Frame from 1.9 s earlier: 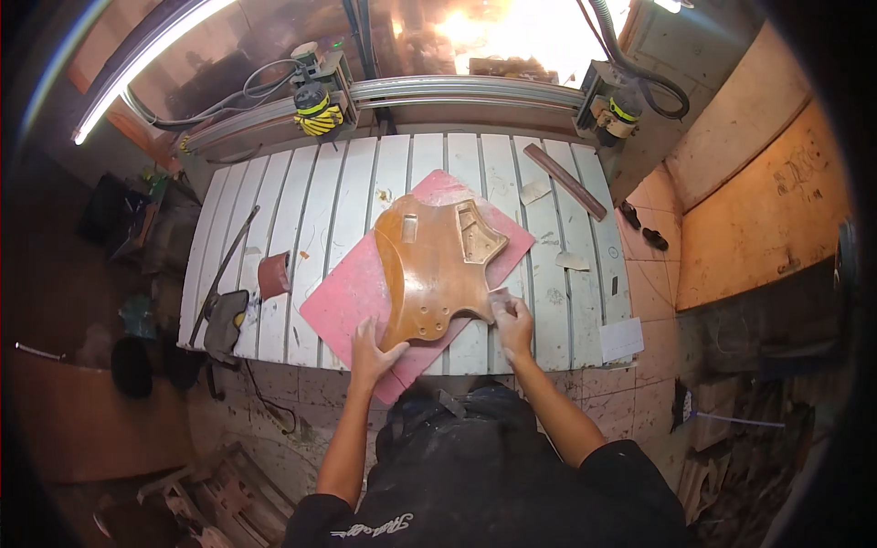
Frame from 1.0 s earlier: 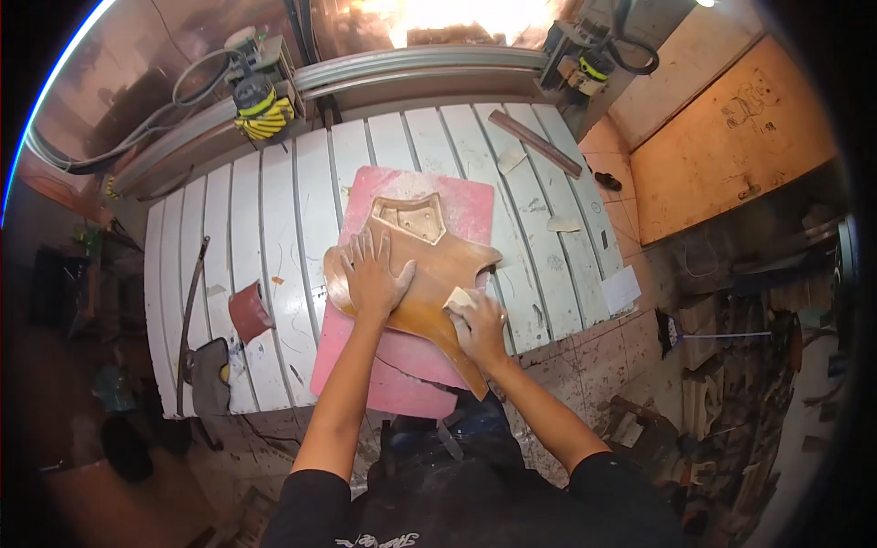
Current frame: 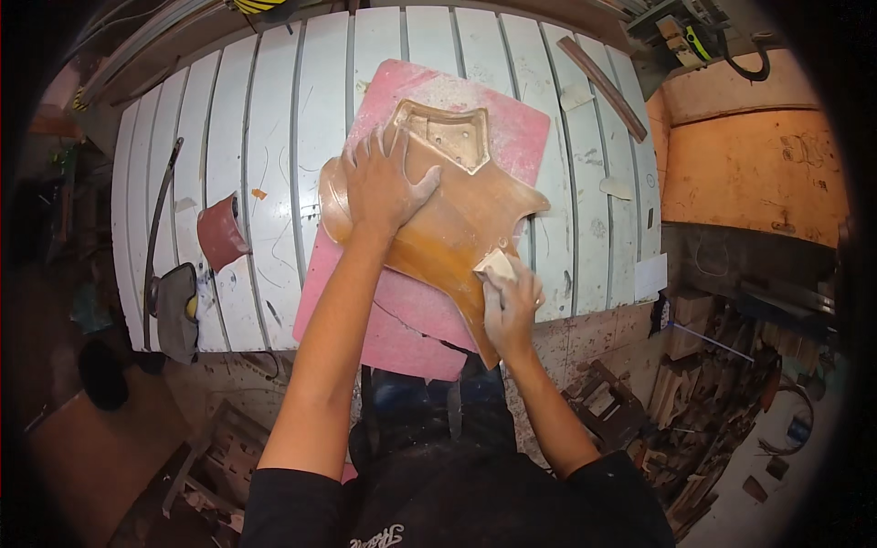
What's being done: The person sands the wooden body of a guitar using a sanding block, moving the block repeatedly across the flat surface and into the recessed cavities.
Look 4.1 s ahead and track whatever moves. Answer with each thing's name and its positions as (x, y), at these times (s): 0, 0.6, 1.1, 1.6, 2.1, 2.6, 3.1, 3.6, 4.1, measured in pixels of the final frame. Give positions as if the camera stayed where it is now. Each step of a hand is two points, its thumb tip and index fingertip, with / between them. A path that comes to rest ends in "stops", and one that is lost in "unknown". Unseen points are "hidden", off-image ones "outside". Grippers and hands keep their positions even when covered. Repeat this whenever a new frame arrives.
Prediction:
sanding block with sandpaper: (495, 267) (508, 227) (503, 241) (508, 220) (506, 245) (517, 203) (515, 248) (515, 195) (515, 253)
right hand: (490, 272)/(492, 265) (497, 249)/(496, 242) (496, 251)/(494, 242) (499, 244)/(503, 239) (498, 254)/(500, 247) (507, 228)/(509, 223) (506, 252)/(508, 245) (508, 224)/(512, 221) (517, 268)/(523, 257)

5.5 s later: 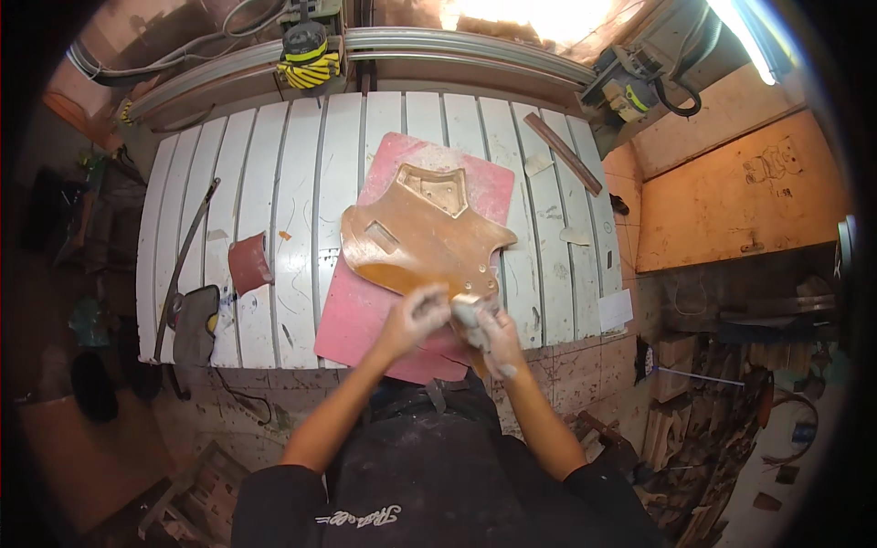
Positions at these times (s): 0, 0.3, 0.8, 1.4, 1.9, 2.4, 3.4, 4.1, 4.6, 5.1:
wooden guitar body: (429, 244) (429, 244) (429, 244) (428, 240) (424, 242) (424, 242) (424, 244) (419, 256) (413, 262) (411, 260)
pink mat: (419, 253) (419, 253) (419, 253) (419, 253) (419, 253) (419, 253) (405, 262) (396, 260) stops
sanding block with sandpaper: (470, 315) (435, 355) (420, 363) (491, 354) (511, 341) (535, 289) (511, 249) (497, 270) (473, 281) (499, 264)
left hand: (445, 311)/(439, 286) (421, 345)/(415, 325) (403, 361)/(398, 329) (401, 249)/(356, 212) (497, 290)/(486, 247) (484, 263)/(472, 230) (376, 238)/(339, 218) (399, 206)/(375, 184) (408, 207)/(375, 185) (409, 207)/(373, 184)
right hand: (475, 310)/(467, 302) (443, 331)/(423, 331) (429, 337)/(403, 346) (501, 332)/(485, 328) (525, 321)/(508, 318) (550, 268)/(535, 265) (504, 239)/(508, 244) (485, 280)/(493, 262) (466, 294)/(469, 276) (478, 281)/(480, 266)

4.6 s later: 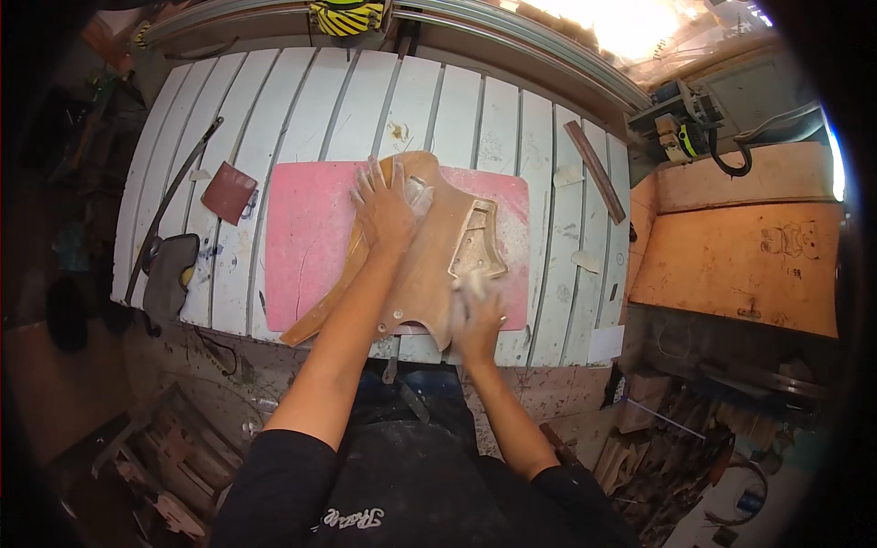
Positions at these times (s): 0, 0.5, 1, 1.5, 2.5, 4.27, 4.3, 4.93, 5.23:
wooden guitar body: (415, 252) (413, 250) (415, 249) (391, 248) stops
sanding block with sandpaper: (473, 285) (504, 274) (535, 264) (452, 333) (459, 312) (451, 318) (460, 304) (452, 317) (456, 315)
left hand: (422, 190)/(391, 158) (423, 191)/(390, 157) (425, 195)/(386, 160) (449, 212)/(428, 166) (451, 209)/(429, 162) (407, 225)/(378, 184) stops
right hand: (462, 297)/(470, 279) (478, 287)/(485, 271) (526, 260)/(530, 252) (449, 341)/(451, 327) (457, 321)/(456, 309) (466, 309)/(462, 298) (468, 306)/(464, 295) (457, 327)/(452, 318) (453, 330)/(449, 321)

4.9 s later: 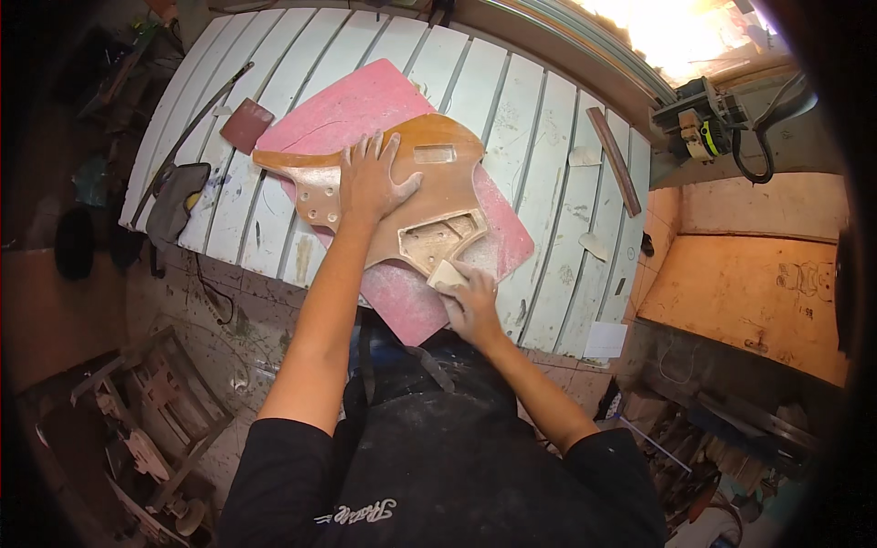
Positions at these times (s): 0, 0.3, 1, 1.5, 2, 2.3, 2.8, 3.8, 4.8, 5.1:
wooden guitar body: (393, 193) (393, 193) (391, 193) (392, 191) (392, 189) (392, 189) (392, 189) (396, 190) (414, 212) (414, 210)
pink mat: (395, 195) (395, 195) (395, 195) (395, 195) (395, 195) (395, 195) (395, 195) (396, 199) (411, 207) (411, 207)
sanding block with sandpaper: (447, 278) (451, 276) (446, 278) (448, 279) (494, 219) (485, 222) (519, 209) (472, 269) (497, 232) (495, 234)
right hand: (450, 289)/(446, 279) (446, 292)/(443, 281) (448, 289)/(448, 281) (447, 300)/(445, 292) (479, 241)/(484, 235) (477, 244)/(480, 235) (509, 217)/(517, 211) (466, 274)/(474, 262) (488, 242)/(495, 234) (487, 243)/(496, 237)

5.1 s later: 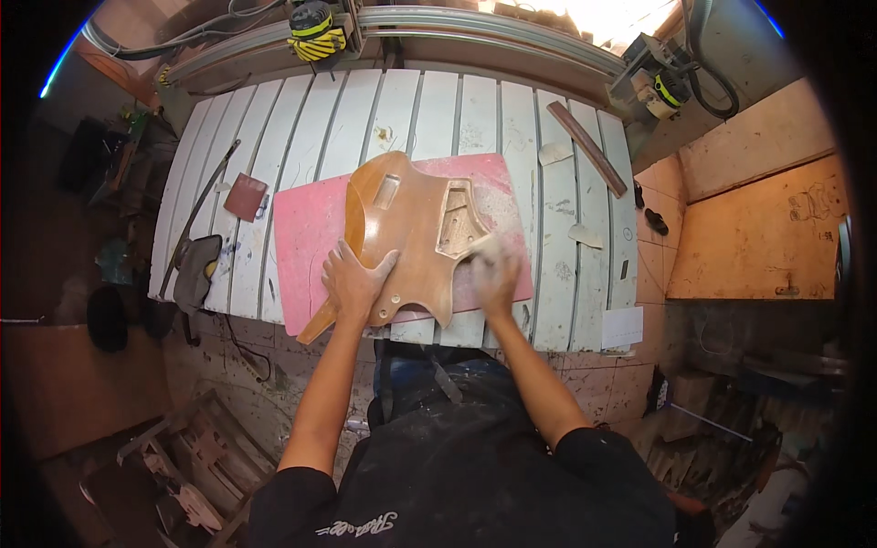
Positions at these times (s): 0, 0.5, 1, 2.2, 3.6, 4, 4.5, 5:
wooden guitar body: (404, 244) (404, 245) (394, 246) hidden hidden (380, 246) stops
sanding block with sandpaper: (484, 249) (503, 226) (461, 299) (469, 273) (472, 266) (466, 248) (466, 254) (475, 264)
left hand: (394, 257)/(338, 244) (395, 258)/(339, 241) (373, 232)/(342, 212) unknown
right hand: (478, 259)/(485, 252) (501, 226)/(505, 220) (457, 310)/(464, 303) (471, 279)/(465, 269) (474, 281)/(471, 271) (469, 263)/(465, 255) (470, 269)/(468, 260) (476, 278)/(473, 270)

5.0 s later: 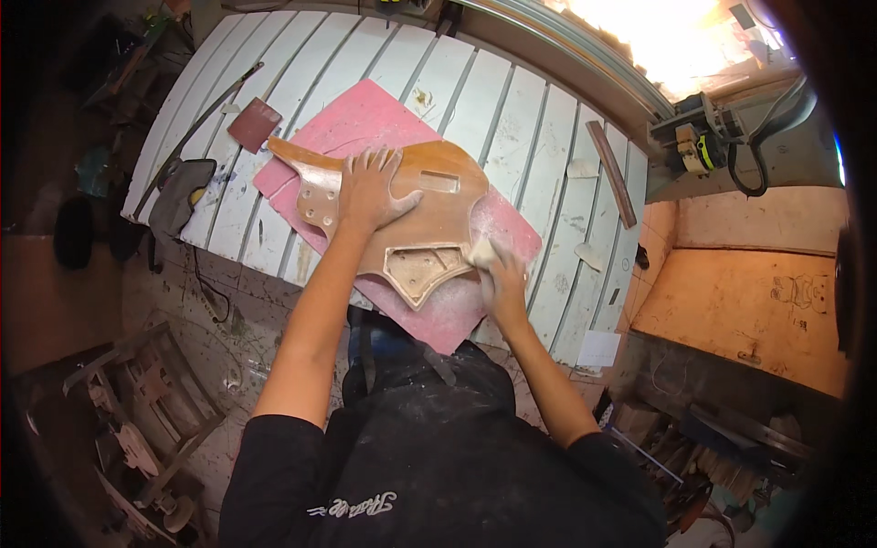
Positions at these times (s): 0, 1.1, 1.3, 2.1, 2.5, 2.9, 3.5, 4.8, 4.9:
sanding block with sandpaper: (482, 255) (534, 277) (537, 277) (522, 272) (505, 270) (495, 296) (492, 297) (492, 277) (500, 263)
left hand: (416, 195)/(395, 150) (497, 323)/(502, 266) (490, 334)/(495, 276) (471, 309)/(470, 254) (469, 306)/(469, 258) (486, 289)/(484, 266) (472, 279)/(462, 263) (414, 179)/(382, 150) (413, 182)/(381, 153)
right hand: (479, 269)/(478, 260) (528, 291)/(529, 280) (532, 289)/(536, 280) (516, 287)/(521, 278) (504, 280)/(506, 268) (514, 278)/(489, 268) (506, 279)/(486, 270) (480, 285)/(481, 274) (489, 274)/(493, 266)

